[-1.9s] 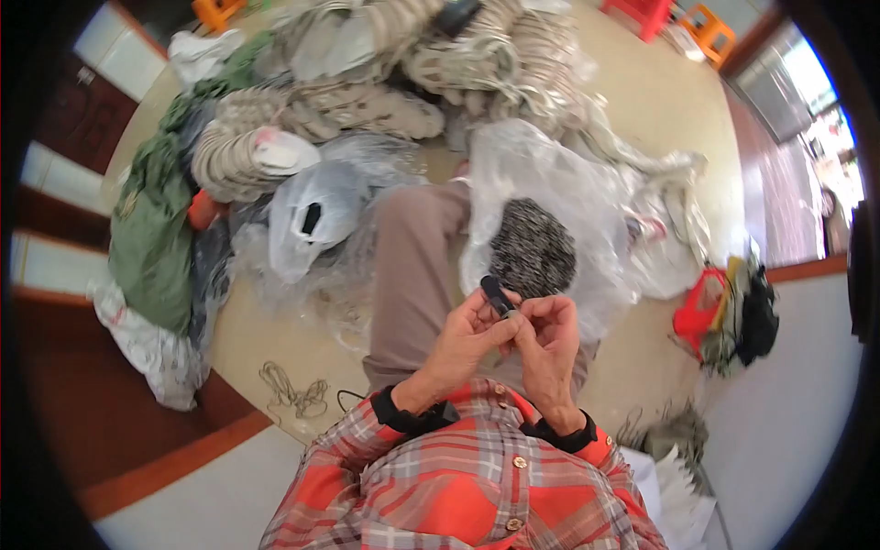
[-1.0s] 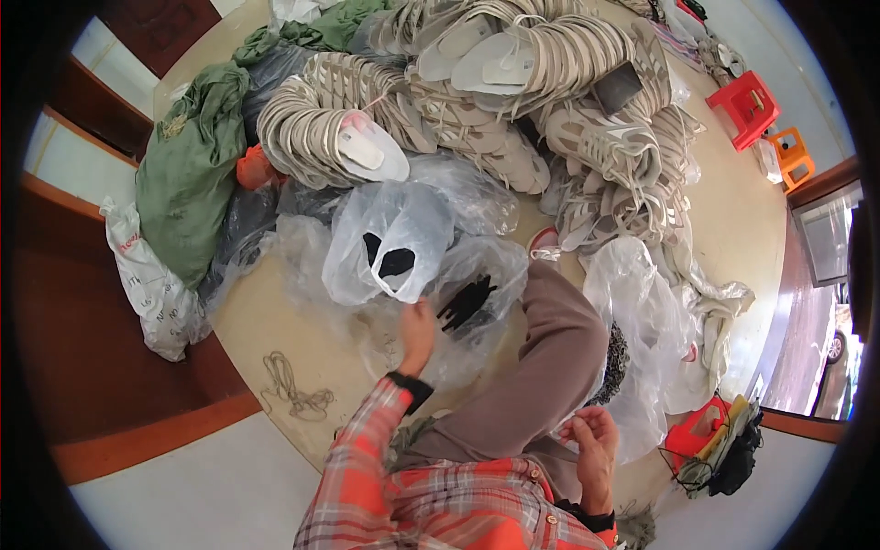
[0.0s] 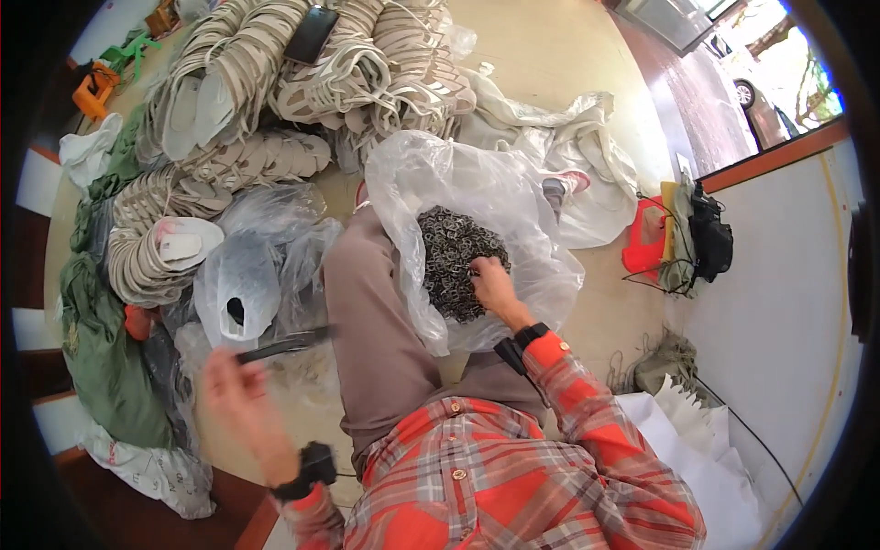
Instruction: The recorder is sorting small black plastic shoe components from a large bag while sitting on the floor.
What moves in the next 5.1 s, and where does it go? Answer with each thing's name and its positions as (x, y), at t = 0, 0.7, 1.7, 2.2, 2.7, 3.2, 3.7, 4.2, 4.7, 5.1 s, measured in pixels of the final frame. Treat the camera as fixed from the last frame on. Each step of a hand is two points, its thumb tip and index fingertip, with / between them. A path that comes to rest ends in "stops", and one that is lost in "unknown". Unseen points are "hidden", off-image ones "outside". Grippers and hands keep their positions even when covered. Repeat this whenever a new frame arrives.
black shoe strap: (285, 345) (510, 310) (459, 337) (458, 343) (459, 349) (458, 352) (445, 353) (473, 320) (463, 294) (461, 303)
small metal buckle: hidden (521, 311) (459, 340) (455, 347) (458, 346) (458, 345) hidden hidden hidden hidden
left hand: (225, 358)/(227, 349) (465, 298)/(466, 298) (452, 352)/(460, 346) (450, 361)/(458, 360) (462, 357)/(470, 349) (458, 355)/(467, 349) (436, 357)/(442, 353) (315, 309)/(313, 303) (351, 290)/(343, 291) (340, 301)/(338, 297)
right hand: (475, 278)/(476, 267) (532, 316)/(525, 304) (472, 319)/(467, 334) (473, 314)/(469, 327) (465, 305)/(462, 326) (467, 308)/(464, 330) (449, 318)/(452, 333) (474, 294)/(470, 310) (464, 276)/(462, 293) (459, 279)/(458, 294)

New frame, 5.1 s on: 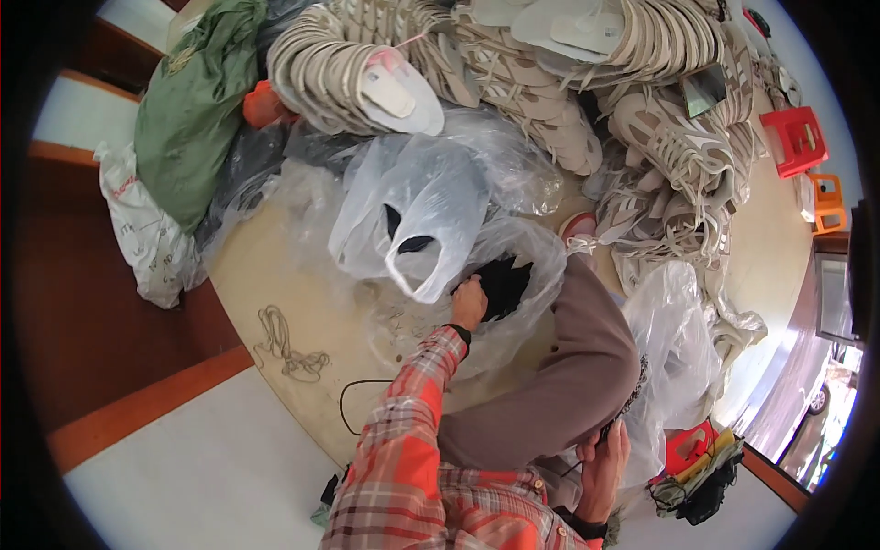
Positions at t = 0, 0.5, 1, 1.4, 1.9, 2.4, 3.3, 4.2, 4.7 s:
black shoe strap: (604, 434) (595, 456) (583, 479) (593, 476) (587, 453) (583, 445) stops
small metal buckle: hidden (597, 452) (591, 472) (599, 470) (593, 446) (590, 438) stops
black shoe strap with buckle: hidden (463, 314) (547, 463) (568, 458) (576, 437) stops
left hand: (478, 286)/(478, 279) (448, 287)/(455, 284) (555, 468)/(582, 428) (569, 461)/(586, 436) (574, 442)/(586, 415) stops
right hand: (621, 420)/(607, 425) (618, 448)/(597, 442) (587, 484)/(593, 460) (595, 482)/(601, 460) (588, 456)/(592, 444) (584, 450)/(587, 439) stops

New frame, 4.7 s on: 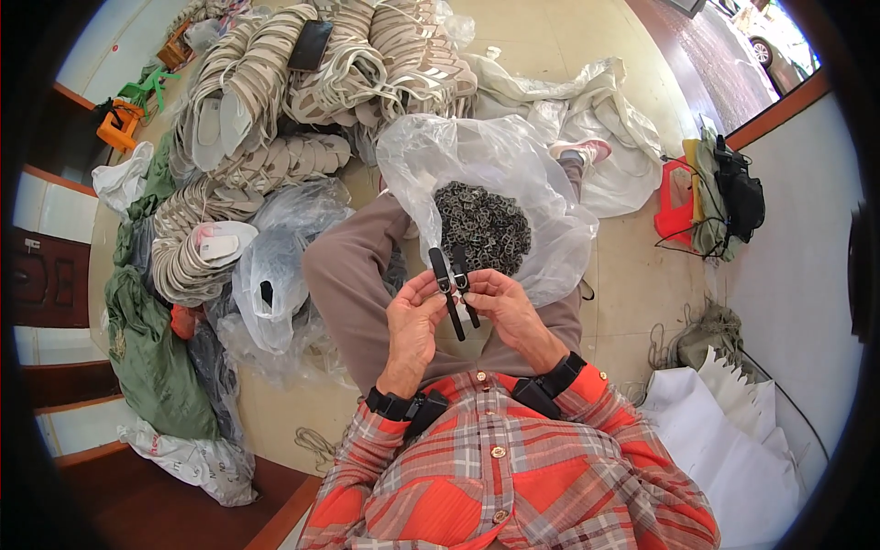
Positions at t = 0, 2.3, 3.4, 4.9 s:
black shoe strap: (463, 289) (463, 289) (481, 257) (470, 241)
black shoe strap with buckle: (447, 291) (452, 289) (354, 278) hidden
left hand: (445, 295)/(435, 273) (446, 292)/(437, 271) (361, 281)/(355, 277) (251, 281)/(259, 285)
right hand: (468, 296)/(466, 281) (468, 294)/(465, 280) (485, 253)/(484, 251) (482, 246)/(475, 247)

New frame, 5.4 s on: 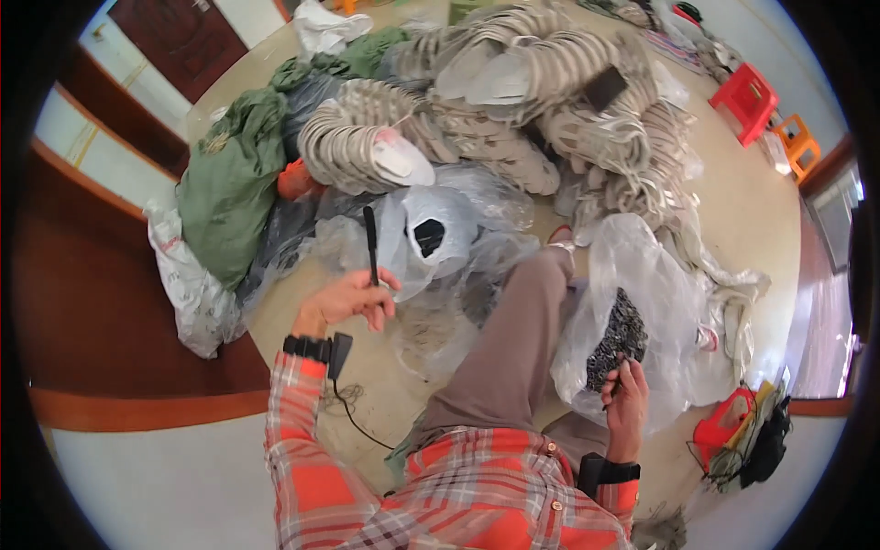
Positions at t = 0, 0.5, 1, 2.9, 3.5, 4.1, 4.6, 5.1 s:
black shoe strap: (617, 377) (601, 347) (607, 393) (478, 193) (487, 208) (484, 200) (481, 192) (481, 192)
small metal buckle: hidden (598, 330) hidden (478, 190) (486, 204) hidden hidden hidden
black shoe strap: (371, 247) (602, 297) (628, 351) (623, 376) (618, 386) (614, 386) (610, 405) (604, 417)
left hand: (388, 288)/(396, 289) (601, 341)/(604, 349) (607, 384)/(595, 391) (463, 212)/(463, 213) (488, 227)/(489, 227) (464, 199)/(466, 205) (600, 327)/(612, 322) (604, 343)/(611, 335)
right hand: (624, 364)/(621, 357) (602, 360)/(603, 350) (626, 361)/(648, 344) (631, 364)/(632, 362) (629, 375)/(628, 373) (626, 373)/(623, 374) (621, 392)/(617, 390) (614, 405)/(610, 402)

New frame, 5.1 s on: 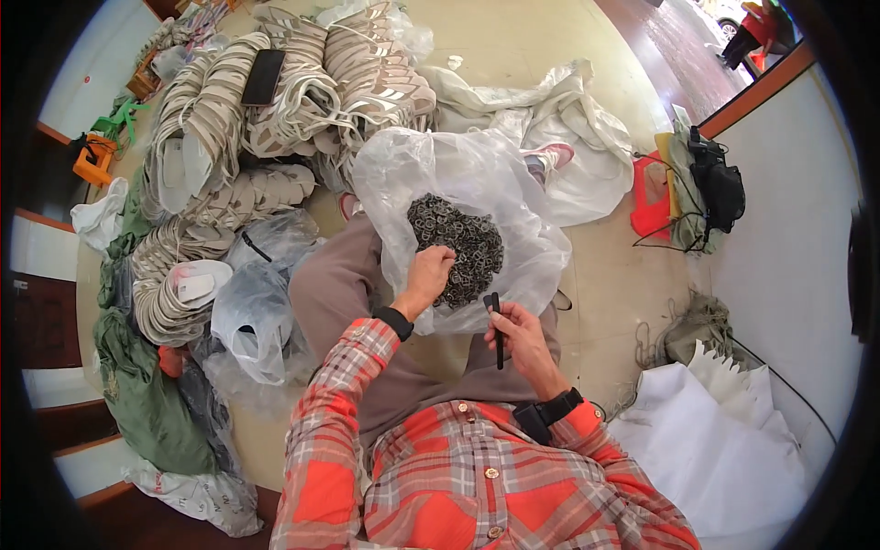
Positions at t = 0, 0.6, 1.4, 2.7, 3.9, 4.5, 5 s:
black shoe strap: (498, 330) (444, 329) (449, 331) hidden hidden (444, 364) (445, 367)
left hand: (449, 263)/(450, 250) (413, 327)/(410, 316) (416, 325)/(416, 318) (439, 361)/(447, 346) (453, 351)/(449, 341) (441, 351)/(451, 342) (446, 350)/(455, 343)
right hand: (495, 314)/(492, 312) (453, 343)/(446, 326) (458, 346)/(449, 330) (455, 357)/(449, 327) (436, 373)/(440, 352) (449, 337)/(457, 333) (446, 347)/(455, 338)

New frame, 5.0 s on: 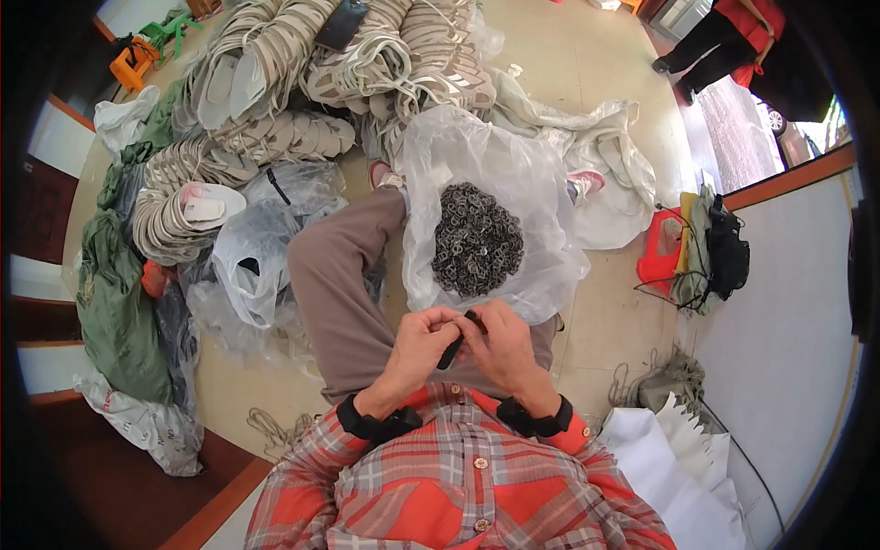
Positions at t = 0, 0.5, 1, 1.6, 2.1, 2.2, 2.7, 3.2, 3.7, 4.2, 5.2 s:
black shoe strap: (455, 344) (477, 307) (467, 300) (459, 304) (465, 310) (470, 313) (475, 319) (443, 333) (465, 322) (454, 350) (440, 318)
left hand: (460, 327)/(471, 323) (474, 310)/(479, 303) (464, 308)/(468, 302) (469, 306)/(472, 301) (475, 311)/(479, 306) (476, 313)/(481, 307) (476, 320)/(480, 314) (463, 322)/(466, 312) (455, 347)/(463, 324) (444, 351)/(455, 332) (446, 311)/(447, 291)
right hand: (463, 323)/(473, 317) (475, 297)/(485, 296) (478, 283)/(476, 297) (471, 287)/(476, 293) (487, 280)/(488, 292) (492, 282)/(490, 298) (498, 286)/(497, 304) (466, 334)/(472, 322) (465, 379)/(467, 363) (451, 380)/(453, 363) (455, 320)/(453, 311)

